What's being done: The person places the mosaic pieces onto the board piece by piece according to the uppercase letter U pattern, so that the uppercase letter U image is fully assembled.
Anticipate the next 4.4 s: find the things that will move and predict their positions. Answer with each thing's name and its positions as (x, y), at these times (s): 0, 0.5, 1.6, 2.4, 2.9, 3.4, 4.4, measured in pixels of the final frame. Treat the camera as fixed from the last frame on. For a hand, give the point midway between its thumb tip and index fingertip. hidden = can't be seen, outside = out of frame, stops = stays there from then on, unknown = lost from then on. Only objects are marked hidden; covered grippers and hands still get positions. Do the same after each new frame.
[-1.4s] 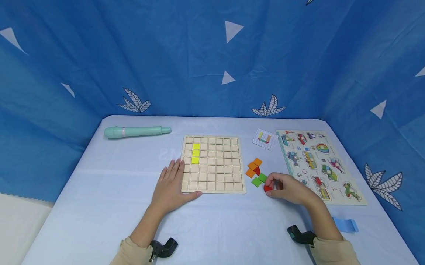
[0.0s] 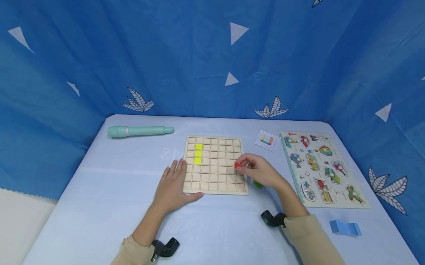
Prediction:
red quarter-circle mosaic piece: (238, 166) (228, 160) (204, 161) (198, 166) stops
right hand: (236, 168) (226, 162) (202, 164) (196, 168) stops

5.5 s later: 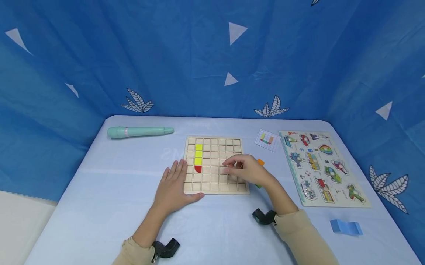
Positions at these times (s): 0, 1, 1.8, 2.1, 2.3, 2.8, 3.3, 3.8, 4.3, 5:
right hand: (224, 170) (255, 176) (259, 180) (259, 183) (260, 184) (260, 185) (260, 186) (259, 187) (260, 187) (257, 178)

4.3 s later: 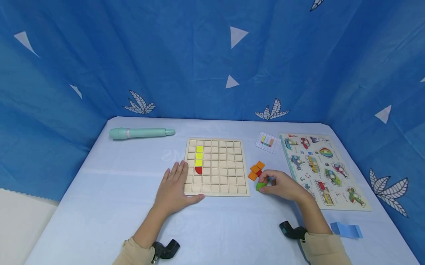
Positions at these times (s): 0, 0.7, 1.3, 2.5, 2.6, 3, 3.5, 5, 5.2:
green square mosaic piece: (260, 186) (258, 179) (246, 174) (218, 170) (216, 171) (213, 171) (210, 171) (205, 171) (206, 171)
right hand: (260, 189) (257, 180) (245, 174) (217, 170) (215, 171) (211, 172) (208, 171) (204, 171) (204, 172)

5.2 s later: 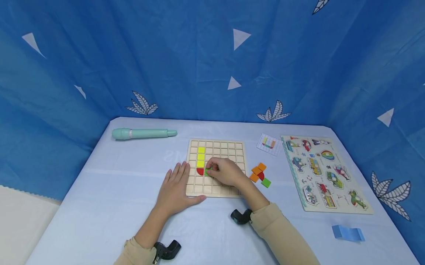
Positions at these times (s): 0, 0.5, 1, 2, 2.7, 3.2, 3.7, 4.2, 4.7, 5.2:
right hand: (205, 173) (206, 173) (219, 173) (252, 174) (265, 177) (267, 181) (267, 183) stops

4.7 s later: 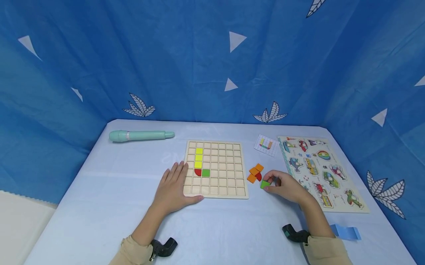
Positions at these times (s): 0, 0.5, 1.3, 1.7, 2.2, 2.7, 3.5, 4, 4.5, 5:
green square mosaic piece: (264, 185) (263, 184) (253, 178) (243, 174) (231, 172) (221, 171) (213, 171) stops
right hand: (265, 187) (263, 185) (252, 179) (242, 174) (229, 171) (219, 171) (211, 171) stops

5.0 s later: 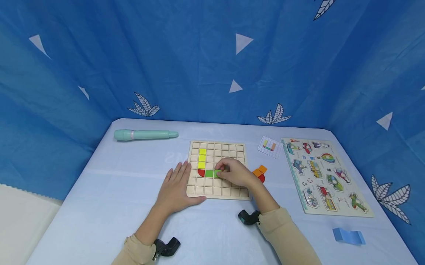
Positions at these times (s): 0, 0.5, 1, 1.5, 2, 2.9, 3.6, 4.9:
right hand: (215, 174) (215, 174) (215, 175) (223, 173) (247, 170) (260, 176) (264, 181) (264, 185)

